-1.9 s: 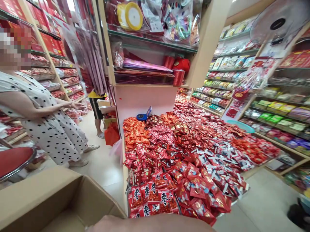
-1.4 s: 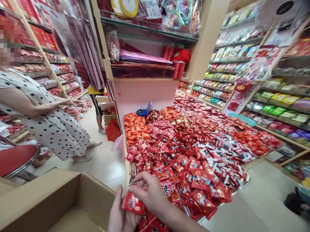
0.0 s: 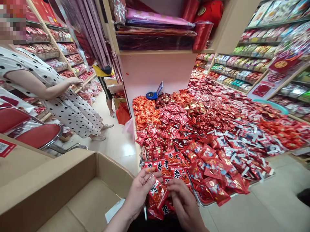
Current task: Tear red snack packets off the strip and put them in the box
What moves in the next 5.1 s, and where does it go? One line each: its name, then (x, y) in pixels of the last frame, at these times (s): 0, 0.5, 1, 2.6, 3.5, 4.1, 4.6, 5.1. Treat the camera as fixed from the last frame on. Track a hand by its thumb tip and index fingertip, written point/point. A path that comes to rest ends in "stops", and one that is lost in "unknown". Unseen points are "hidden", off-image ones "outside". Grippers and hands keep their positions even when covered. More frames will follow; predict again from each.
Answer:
red snack packet: (158, 191) (172, 184) (192, 196) hidden hidden hidden hidden hidden
red snack packet: hidden hidden hidden outside (108, 211) (157, 194) (151, 187) (163, 190)
left hand: (156, 175)/(156, 169) (161, 178)/(162, 170) (163, 180)/(163, 178) unknown
right hand: (169, 193)/(164, 190) (182, 189)/(184, 189) (199, 199)/(200, 201) (126, 230)/outside (114, 208)/(118, 194) (167, 188)/(166, 198) (160, 195)/(160, 184) (165, 194)/(165, 189)

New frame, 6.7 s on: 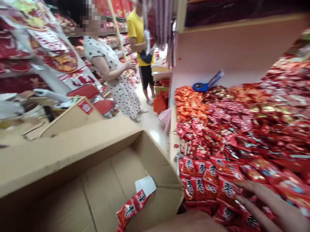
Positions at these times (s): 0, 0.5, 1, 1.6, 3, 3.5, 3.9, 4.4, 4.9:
red snack packet: (140, 199) (158, 192) (187, 180) (217, 195) hidden hidden hidden hidden hidden
red snack packet: (127, 211) (127, 211) (127, 211) (127, 211) (127, 211) (124, 231) (130, 196) (199, 198) (212, 189)
right hand: (235, 203)/(228, 188) (143, 212)/(137, 214) (185, 179)/(186, 175) (226, 201)/(221, 192) (235, 163)/(236, 157) outside/(123, 219) (130, 198)/(131, 197) (195, 209)/(197, 189) (227, 189)/(224, 194)

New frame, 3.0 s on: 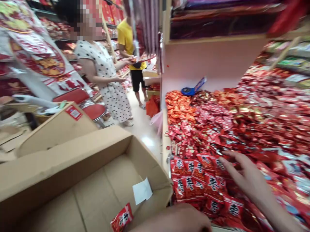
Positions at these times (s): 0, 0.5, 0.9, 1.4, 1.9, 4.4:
red snack packet: (122, 218) outside (113, 206) (187, 196) (201, 187) hidden
red snack packet: outside outside outside hidden hidden (113, 197)
right hand: (217, 160)/(218, 155) outside/(115, 230) (121, 204)/(123, 204) (182, 207)/(185, 188) (209, 185)/(208, 190) (122, 189)/(119, 194)

